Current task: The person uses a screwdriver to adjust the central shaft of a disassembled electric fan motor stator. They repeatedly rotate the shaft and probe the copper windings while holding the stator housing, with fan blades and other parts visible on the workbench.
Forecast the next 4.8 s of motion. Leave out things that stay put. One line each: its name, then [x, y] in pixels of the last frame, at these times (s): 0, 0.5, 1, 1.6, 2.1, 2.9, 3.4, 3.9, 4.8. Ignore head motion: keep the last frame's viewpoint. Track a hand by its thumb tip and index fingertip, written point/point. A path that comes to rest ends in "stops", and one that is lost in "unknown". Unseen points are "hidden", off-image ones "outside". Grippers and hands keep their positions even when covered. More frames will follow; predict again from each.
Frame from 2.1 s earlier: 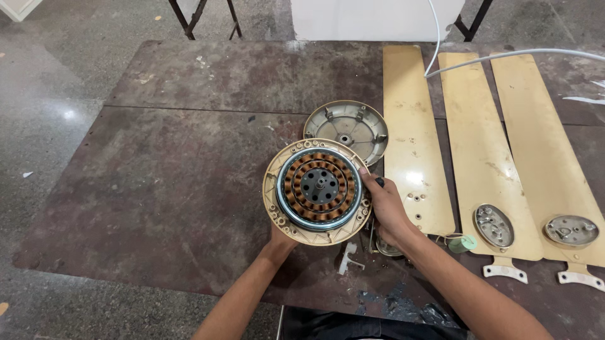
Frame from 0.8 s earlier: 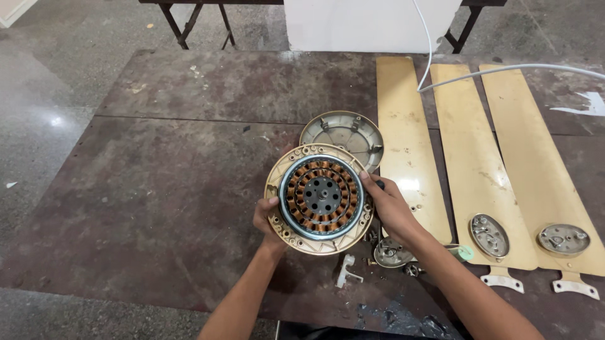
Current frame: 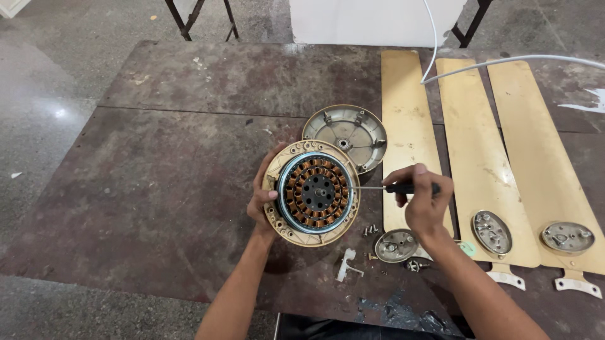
black-handled screwdriver: [392, 189] [369, 195] [367, 199] [357, 207] [351, 204] [353, 208] [355, 206] [353, 204] [354, 199]
left hand: [277, 197]/[283, 145] [282, 200]/[292, 148] [281, 202]/[294, 149] [281, 199]/[294, 149] [284, 197]/[294, 151] [284, 197]/[298, 152] stops
right hand: [420, 164]/[390, 184] [376, 179]/[360, 187] [372, 182]/[357, 192] [360, 193]/[352, 207] [356, 194]/[342, 200] [358, 188]/[343, 202] [351, 190]/[343, 203] [346, 191]/[341, 206] [354, 187]/[346, 202]

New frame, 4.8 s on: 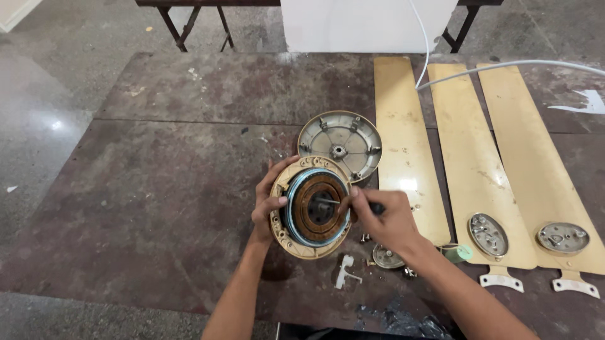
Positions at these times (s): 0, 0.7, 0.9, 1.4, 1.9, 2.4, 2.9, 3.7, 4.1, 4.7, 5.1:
black-handled screwdriver: [351, 205] [358, 210] [367, 210] [377, 211] [370, 226] [371, 228] [369, 230] [372, 225] [371, 227] [368, 237] [366, 236]
right hand: [351, 193]/[343, 208] [353, 197]/[347, 217] [367, 195]/[362, 218] [395, 190]/[378, 219] [386, 211]/[371, 234] [388, 213]/[372, 234] [383, 217]/[368, 236] [392, 212]/[374, 232] [390, 214]/[372, 234] [387, 229]/[372, 246] [385, 229]/[368, 245]

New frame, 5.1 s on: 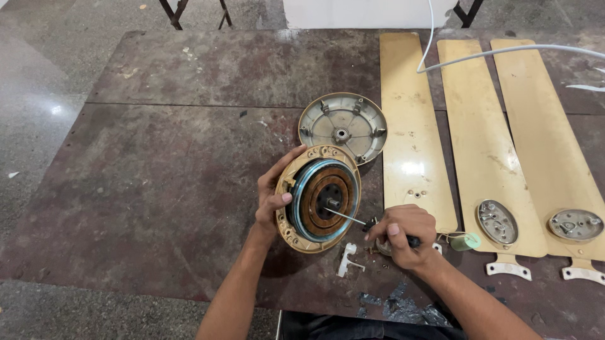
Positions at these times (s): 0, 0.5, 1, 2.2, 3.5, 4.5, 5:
round fan motor housing with copper stator: [321, 198] [315, 194] [315, 198] [329, 192] [302, 184] stops
black-handled screwdriver: [372, 226] [368, 223] [377, 213] [403, 193] [295, 126] [334, 177] [354, 204]
left hand: [290, 198]/[302, 149] [277, 195]/[291, 145] [277, 202]/[289, 151] [275, 179]/[297, 174] [259, 171]/[273, 180] [259, 175]/[268, 189] [259, 176]/[265, 194]
right hand: [392, 219]/[373, 235] [387, 217]/[371, 233] [403, 175]/[386, 203] [384, 182]/[374, 197] [274, 157]/[281, 141] [333, 186]/[332, 192] [331, 191]/[333, 203]

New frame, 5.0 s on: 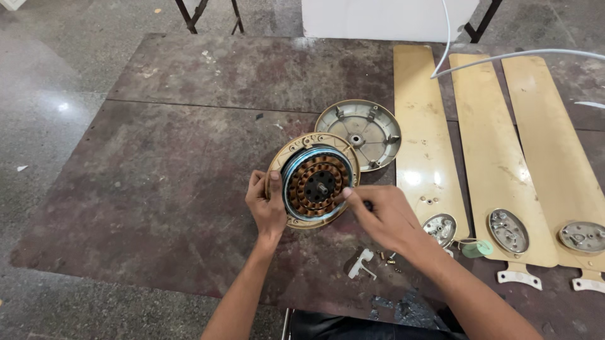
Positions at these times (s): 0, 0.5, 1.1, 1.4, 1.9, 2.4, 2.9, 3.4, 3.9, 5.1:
round fan motor housing with copper stator: [315, 181] [313, 181] [319, 188] [327, 188] [334, 195] [328, 193] [322, 187] [321, 188] [319, 187] [310, 183]
black-handled screwdriver: [368, 204] [395, 191] [427, 198] [418, 207] [379, 206] [367, 209] [345, 198] [353, 189] [376, 196] [391, 202]
left hand: [276, 174]/[279, 193] [268, 172]/[279, 189] [267, 173]/[293, 172] [275, 172]/[297, 171] [283, 175]/[301, 176] [277, 175]/[298, 174] [271, 175]/[290, 171] [272, 177]/[288, 178] [267, 177]/[282, 180] [263, 182]/[272, 184]
right hand: [347, 189]/[346, 202] [376, 170]/[373, 198] [414, 178]/[395, 195] [449, 203]/[427, 198] [394, 203]/[392, 206] [360, 208]/[368, 211] [325, 197]/[331, 197] [343, 187]/[348, 187] [386, 184]/[375, 193] [394, 188]/[384, 200]

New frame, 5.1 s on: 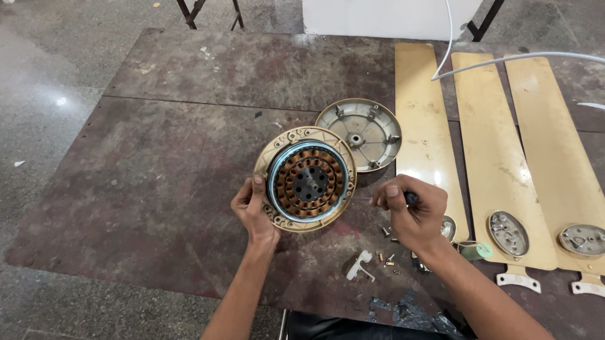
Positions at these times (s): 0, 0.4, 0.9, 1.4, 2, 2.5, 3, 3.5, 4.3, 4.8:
round fan motor housing with copper stator: [306, 179] [301, 177] [322, 162] [343, 170] [331, 178] [322, 172] [328, 174] stops
black-handled screwdriver: [386, 198] [386, 176] [383, 144] [347, 127] [340, 127] [366, 177] [353, 185] [340, 191] [346, 197] [345, 202]
left hand: [259, 178]/[269, 181] [246, 179]/[263, 170] [278, 181]/[279, 165] [308, 185]/[301, 162] [288, 178]/[300, 167] [278, 173]/[298, 177] [285, 178]/[301, 176] [285, 178]/[300, 185] stops
right hand: [389, 184]/[379, 196] [367, 167]/[365, 162] [364, 130]/[358, 141] [327, 145]/[331, 139] [311, 143]/[306, 129] [419, 172]/[414, 203] [372, 208]/[383, 221] [357, 222]/[370, 232] [356, 228]/[371, 238] [363, 230]/[376, 240]

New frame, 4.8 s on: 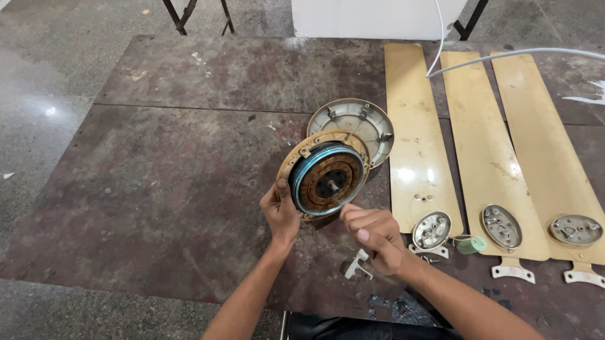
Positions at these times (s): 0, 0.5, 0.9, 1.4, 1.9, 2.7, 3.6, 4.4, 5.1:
black-handled screwdriver: [344, 207] [341, 204] [359, 204] [389, 225] [365, 218] [354, 219] [366, 211] [354, 219] [363, 207]
left hand: [283, 181]/[299, 188] [282, 182]/[298, 191] [280, 182]/[297, 186] [276, 182]/[292, 181] [273, 182]/[291, 180] [277, 184]/[292, 194] [279, 185]/[294, 190] [279, 184]/[295, 188] [278, 184]/[292, 193]
right hand: [364, 235]/[377, 244] [372, 227]/[380, 242] [393, 235]/[395, 249] [392, 213]/[384, 201] [388, 211]/[364, 217] [347, 222]/[346, 219] [363, 207]/[363, 220] [353, 216]/[352, 228] [361, 206]/[358, 218]

